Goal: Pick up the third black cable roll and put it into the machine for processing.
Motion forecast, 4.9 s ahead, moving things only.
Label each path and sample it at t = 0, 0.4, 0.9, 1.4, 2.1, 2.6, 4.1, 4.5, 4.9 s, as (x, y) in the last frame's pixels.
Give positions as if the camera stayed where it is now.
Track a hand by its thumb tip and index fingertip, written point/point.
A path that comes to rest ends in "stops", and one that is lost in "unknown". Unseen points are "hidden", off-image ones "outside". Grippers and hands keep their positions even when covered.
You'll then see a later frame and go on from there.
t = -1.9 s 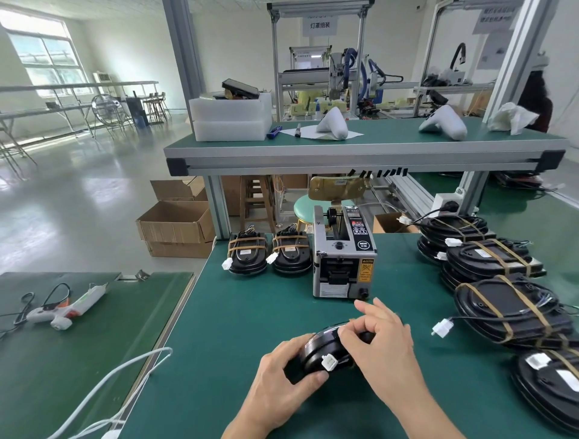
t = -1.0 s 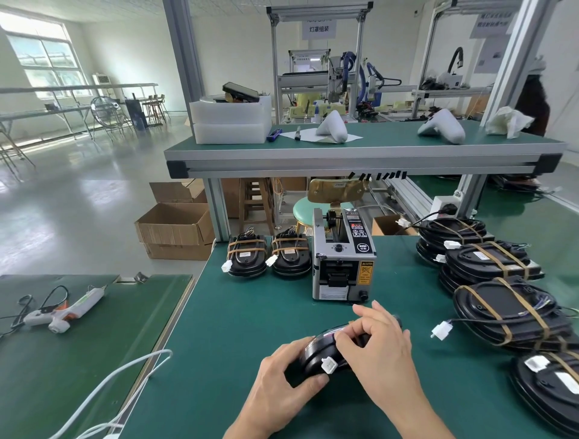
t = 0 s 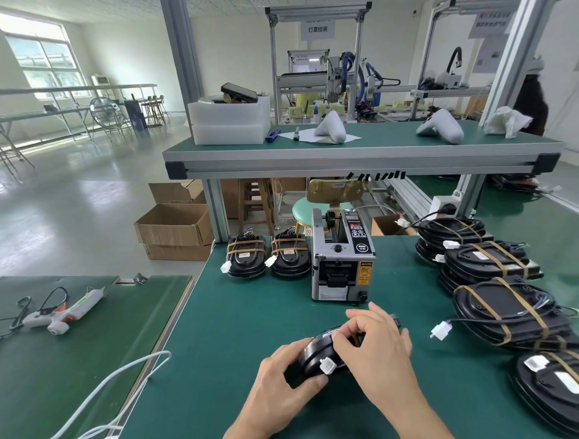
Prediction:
black oval lamp unit with cable and rubber bands: (331, 352) (331, 352) (331, 353) (337, 354) (344, 353) (341, 353) (352, 348) stops
right hand: (338, 333)/(342, 345) (337, 332)/(345, 341) (337, 329)/(345, 329) (352, 318)/(347, 311) (345, 282)/(341, 274) (340, 278)/(343, 274) (394, 318)/(394, 324) (391, 324)/(391, 329) (389, 322)/(391, 329)

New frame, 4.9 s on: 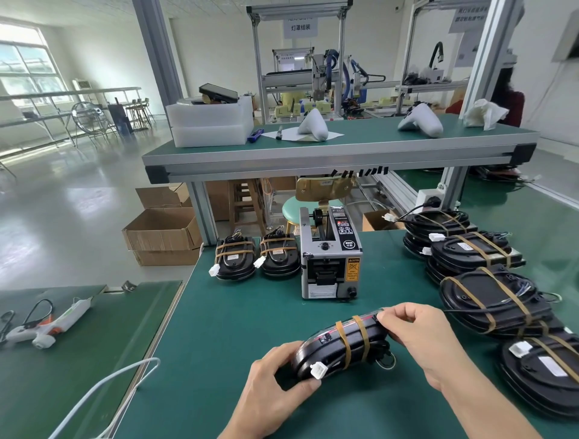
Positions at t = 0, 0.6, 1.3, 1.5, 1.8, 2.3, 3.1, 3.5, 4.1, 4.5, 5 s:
black oval lamp unit with cable and rubber bands: (342, 345) (341, 345) (341, 345) (340, 345) (340, 344) (341, 344) (339, 345) (338, 344) (316, 340) (311, 344) (315, 341)
left hand: (316, 380)/(310, 344) (316, 379)/(310, 346) (316, 379)/(310, 344) (316, 378)/(310, 342) (316, 379)/(310, 344) (316, 379)/(311, 343) (315, 379)/(309, 347) (317, 380)/(311, 352) (315, 372)/(304, 326) (311, 363)/(301, 346) (310, 363)/(302, 340)
right hand: (377, 317)/(379, 323) (379, 316)/(379, 320) (378, 314)/(380, 324) (378, 314)/(380, 324) (378, 314)/(382, 324) (379, 317)/(381, 325) (374, 311)/(368, 307) (369, 299)/(363, 319) (308, 304)/(321, 310) (309, 284)/(309, 295) (336, 278)/(334, 271)

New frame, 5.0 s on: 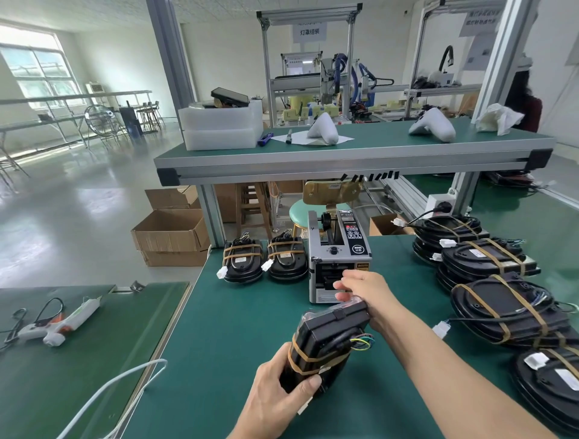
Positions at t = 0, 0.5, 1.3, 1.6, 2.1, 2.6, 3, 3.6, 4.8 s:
right hand: (345, 283)/(343, 275) (340, 280)/(335, 279) (341, 287)/(336, 289) (356, 285)/(356, 289) (340, 307)/(343, 314) (338, 307)/(342, 313) (336, 310)/(340, 314) (335, 309)/(342, 312) (346, 344)/(338, 325)

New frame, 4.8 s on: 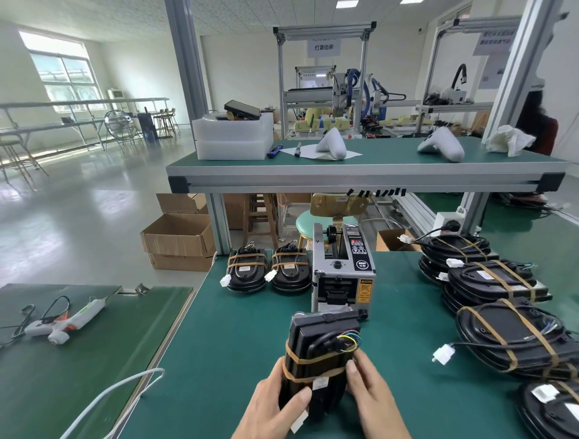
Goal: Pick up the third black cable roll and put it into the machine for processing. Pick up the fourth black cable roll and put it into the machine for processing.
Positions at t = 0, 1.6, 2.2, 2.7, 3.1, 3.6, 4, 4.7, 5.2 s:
black oval lamp unit with cable and rubber bands: (319, 360) (291, 255) stops
black oval lamp unit with cable and rubber bands: (513, 336) (513, 336) (513, 336) (513, 336) (513, 336) (513, 336) (513, 336) (514, 336) (474, 303)
left hand: (309, 386)/(309, 358) (276, 250)/(282, 265) (259, 239)/(260, 263) (258, 330)/(265, 350) (258, 353)/(264, 366) stops
right hand: (345, 362)/(338, 342) (280, 405)/(274, 397) (330, 388)/(321, 380) (332, 376)/(326, 369) (354, 364)/(353, 351) (435, 370)/(425, 388) (538, 418)/(519, 430) (488, 323)/(474, 339) (464, 327)/(465, 327)

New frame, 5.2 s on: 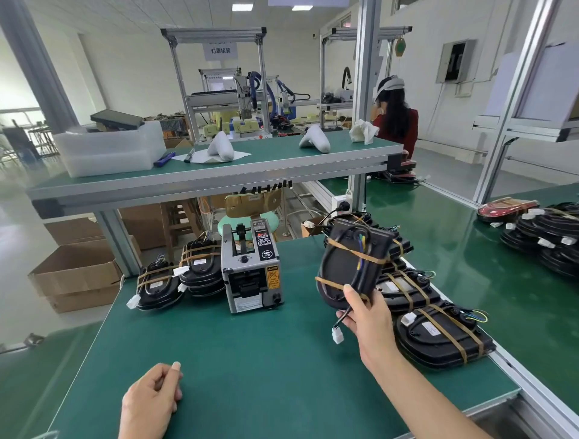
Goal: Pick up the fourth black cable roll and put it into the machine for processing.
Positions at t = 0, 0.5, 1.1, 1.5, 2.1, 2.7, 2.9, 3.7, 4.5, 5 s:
black oval lamp unit with cable and rubber bands: (354, 265) (271, 329) (242, 346) (242, 354) (248, 357) (247, 358) (246, 358) (241, 361) stops
left hand: (177, 366)/(183, 378) (186, 371)/(188, 379) (195, 373)/(192, 339) (206, 378)/(213, 361) (209, 380)/(220, 363) (210, 379)/(220, 363) (210, 378)/(220, 362) (209, 378)/(219, 361) (210, 377)/(217, 368) (210, 376)/(218, 369)
right hand: (345, 286)/(349, 286) (290, 338)/(287, 312) (266, 346)/(255, 320) (268, 354)/(253, 313) (254, 289)/(251, 285) (253, 291)/(256, 277) (250, 290)/(248, 279) (252, 282)/(255, 284) (217, 360)/(222, 370) (214, 363)/(217, 375)

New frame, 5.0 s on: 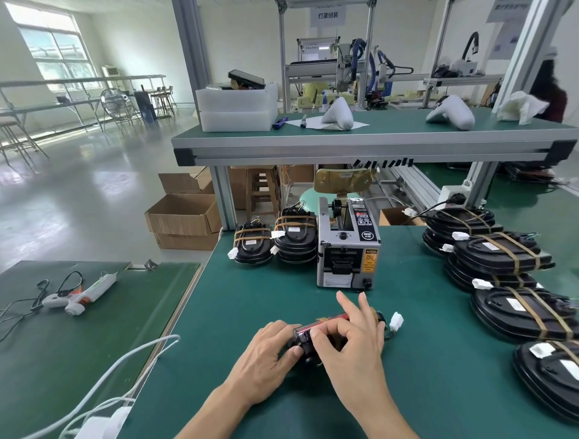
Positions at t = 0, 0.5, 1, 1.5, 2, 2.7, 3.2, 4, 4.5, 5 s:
left hand: (303, 341)/(306, 335) (303, 342)/(302, 343) (302, 341)/(297, 345) (303, 342)/(307, 332) stops
right hand: (312, 330)/(315, 343) (310, 332)/(313, 344) (308, 333)/(313, 343) (305, 334)/(321, 332) (336, 302)/(337, 301) (346, 266)/(349, 261) (344, 259)/(354, 264) (378, 317)/(377, 321) (368, 318)/(367, 319) (367, 316)/(366, 317)

